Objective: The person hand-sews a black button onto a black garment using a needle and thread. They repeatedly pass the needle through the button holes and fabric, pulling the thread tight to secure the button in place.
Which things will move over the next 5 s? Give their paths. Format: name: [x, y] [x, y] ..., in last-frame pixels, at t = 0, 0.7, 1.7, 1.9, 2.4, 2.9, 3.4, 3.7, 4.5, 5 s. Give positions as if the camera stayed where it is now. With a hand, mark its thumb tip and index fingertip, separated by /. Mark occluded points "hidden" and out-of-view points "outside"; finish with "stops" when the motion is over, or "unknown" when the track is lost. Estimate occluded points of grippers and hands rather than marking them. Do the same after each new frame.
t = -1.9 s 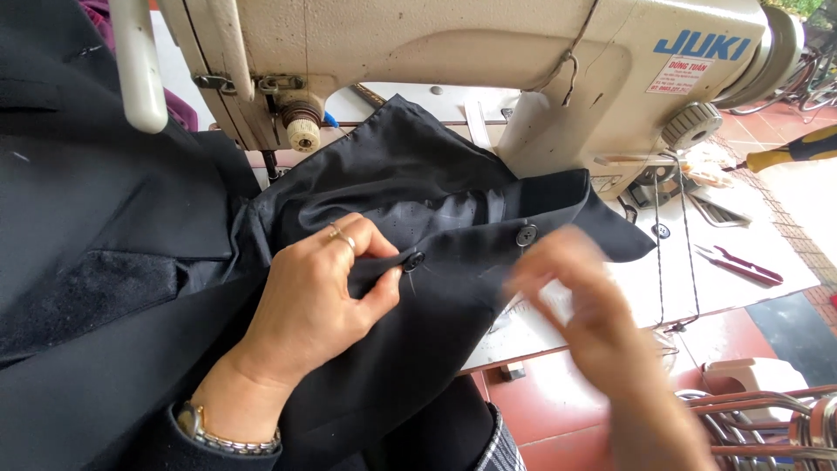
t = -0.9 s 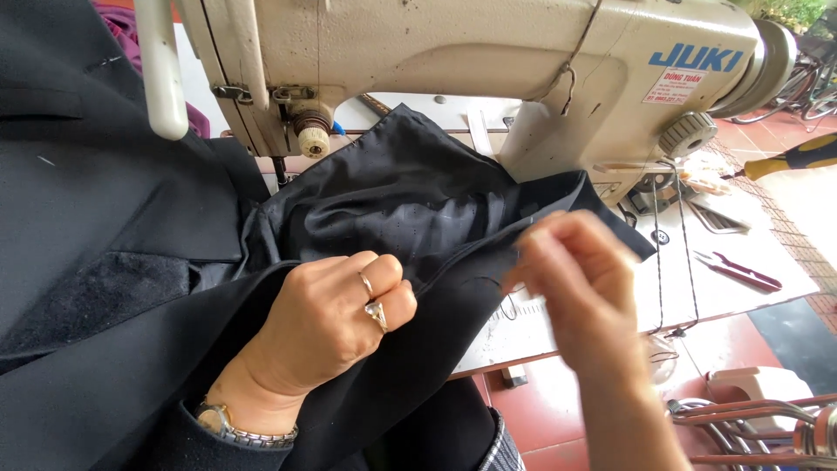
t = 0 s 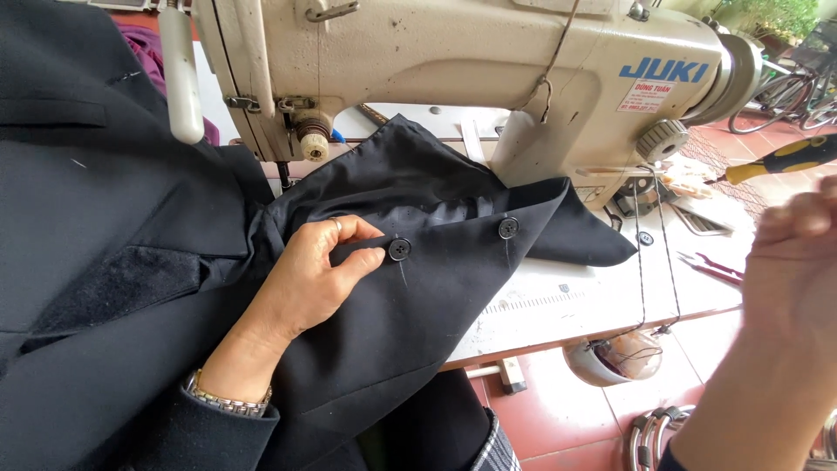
black jacket: [249, 272] [247, 272] [251, 269] [252, 268] [253, 267] [252, 267] [249, 274] [236, 241] [239, 255] [239, 253]
sewing needle with black thread: hidden [409, 260] [407, 259] [405, 256] [408, 259] [402, 254] [388, 239] [397, 162] [402, 236] [402, 245]
black button: [399, 249] [401, 247] [403, 249] [401, 249] [403, 249] [402, 250] [406, 253] [417, 195] [416, 235] [416, 261]
left hand: [380, 251]/[388, 255] [392, 252]/[390, 246] [400, 253]/[386, 253] [399, 251]/[382, 254] [397, 252]/[383, 254] [400, 255]/[384, 256] [400, 258]/[385, 261] [386, 187]/[382, 200] [384, 245]/[393, 260] [399, 252]/[391, 249]
right hand: outside [426, 274]/[416, 273] [426, 271]/[416, 273] [421, 269]/[412, 270] [424, 275]/[420, 270] [415, 263]/[412, 265] [418, 272]/[419, 267] [509, 259]/[512, 246] [501, 266]/[497, 270] [411, 242]/[424, 247]

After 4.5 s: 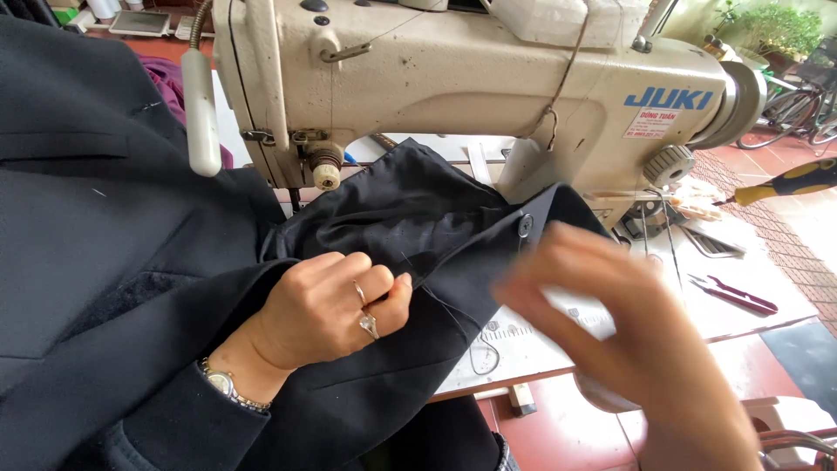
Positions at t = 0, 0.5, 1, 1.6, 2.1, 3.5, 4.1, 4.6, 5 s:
sewing needle with black thread: [409, 266] [409, 273] [580, 103] [770, 59] hidden [400, 244] stops
black button: [424, 264] [423, 290] [406, 266] [404, 264] stops
left hand: [392, 274]/[400, 289] [407, 282]/[399, 278] [387, 249]/[347, 278] [386, 247]/[340, 272] [392, 250]/[393, 274] [389, 264]/[398, 261] stops
right hand: [507, 299]/[503, 303] [418, 270]/[431, 276] [574, 114]/[576, 131] [788, 56]/[764, 69] [553, 137]/[546, 135] [405, 240]/[403, 242] stops

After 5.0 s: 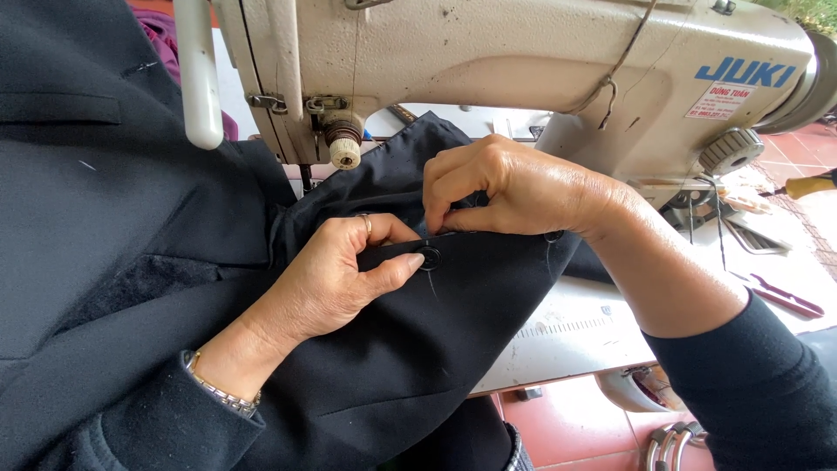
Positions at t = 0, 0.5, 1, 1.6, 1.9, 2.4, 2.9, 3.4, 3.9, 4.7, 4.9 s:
sewing needle with black thread: [430, 235] [431, 240] [430, 244] [431, 239] [430, 242] [430, 241] [428, 241] [429, 241] [428, 245] [428, 252] [428, 261]
left hand: [421, 258]/[427, 256] [418, 258]/[430, 255] [412, 253]/[427, 255] [415, 255]/[427, 255] [416, 255]/[430, 253] [414, 254]/[429, 254] [413, 255]/[430, 256] [414, 259]/[430, 253] [413, 260]/[425, 254] [417, 262]/[421, 260] [418, 255]/[400, 274]
right hand: [435, 231]/[433, 236] [436, 233]/[433, 240] [432, 241]/[431, 250] [436, 232]/[433, 238] [434, 237]/[433, 248] [434, 233]/[436, 242] [435, 233]/[433, 238] [437, 235]/[431, 241] [434, 243]/[431, 251] [430, 247]/[425, 251] [462, 201]/[448, 176]

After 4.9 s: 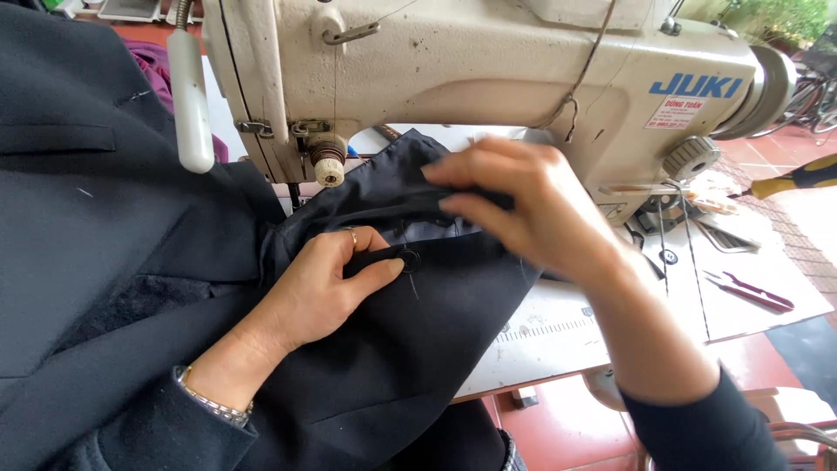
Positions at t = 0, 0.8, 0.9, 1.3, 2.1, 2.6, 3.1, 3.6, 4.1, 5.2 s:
sewing needle with black thread: [411, 267] [438, 261] [455, 237] [411, 258] [788, 271] outside [651, 293] [425, 275] [421, 270] [413, 269]
black button: [408, 262] [398, 259] [402, 255] [396, 254] [432, 295] [431, 293] [424, 279] [413, 259] [413, 259] [409, 264]
left hand: [401, 261]/[385, 280] [391, 269]/[380, 275] [394, 266]/[384, 274] [392, 261]/[379, 265] [406, 278]/[392, 303] [409, 276]/[395, 297] [404, 273]/[393, 294] [401, 261]/[395, 260] [404, 264]/[389, 264] [411, 270]/[389, 278]
right hand: [436, 209]/[423, 187] [449, 255]/[442, 259] [463, 234]/[461, 237] [419, 263]/[416, 261] [794, 284]/[771, 278] outside unknown

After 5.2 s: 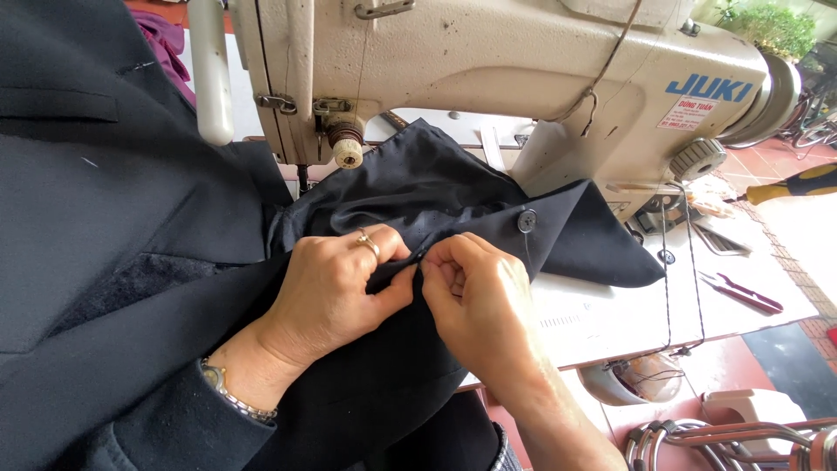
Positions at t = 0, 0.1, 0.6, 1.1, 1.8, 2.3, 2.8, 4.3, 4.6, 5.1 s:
sewing needle with black thread: [421, 262] [421, 259] [424, 264] [428, 265] [654, 114] [760, 128] [766, 123] [419, 222] [418, 232] [419, 233]
left hand: [421, 263]/[398, 270] [414, 260]/[396, 264] [424, 276]/[414, 290] [419, 272]/[419, 298] [401, 233]/[348, 260] [405, 235]/[354, 262] [405, 234]/[355, 261] [410, 256]/[403, 269] [408, 256]/[404, 267] [414, 246]/[411, 266]
right hand: [434, 269]/[431, 274] [434, 271]/[436, 280] [446, 298]/[460, 305] [503, 289]/[507, 288] [651, 122]/[640, 135] [748, 134]/[741, 147] [751, 128]/[742, 145] [437, 211]/[436, 217] [426, 228]/[424, 230] [426, 228]/[423, 233]

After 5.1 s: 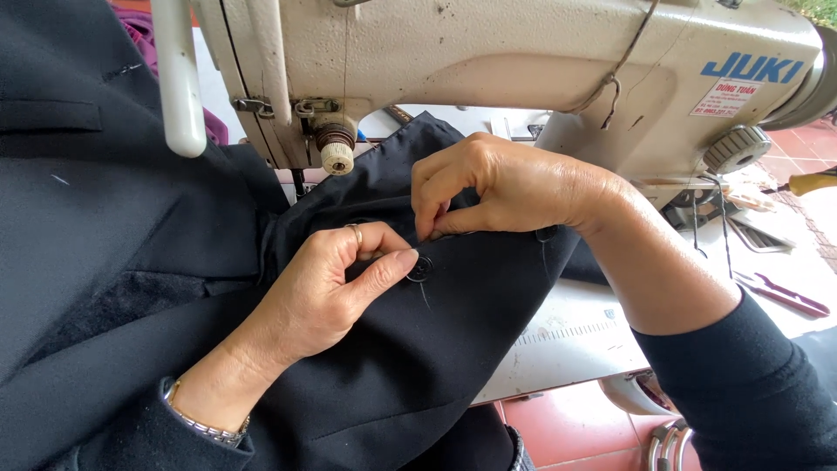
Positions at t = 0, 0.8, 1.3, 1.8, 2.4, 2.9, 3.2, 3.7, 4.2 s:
sewing needle with black thread: [420, 243] [422, 244] [420, 244] [420, 243] [422, 250] [421, 252] [420, 257] [408, 263] [425, 262]
left hand: [414, 258]/[412, 278] [413, 269]/[420, 270] [411, 265]/[420, 263] [412, 263]/[420, 264] [414, 267]/[415, 267] [413, 264]/[413, 269] [414, 265]/[417, 269] [406, 252]/[395, 279] [400, 255]/[398, 270]
right hand: [427, 237]/[423, 244] [429, 239]/[426, 244] [425, 235]/[426, 244] [426, 234]/[426, 244] [424, 246]/[427, 254] [426, 242]/[428, 248] [423, 245]/[424, 249] [414, 258]/[411, 251] [436, 258]/[438, 255]

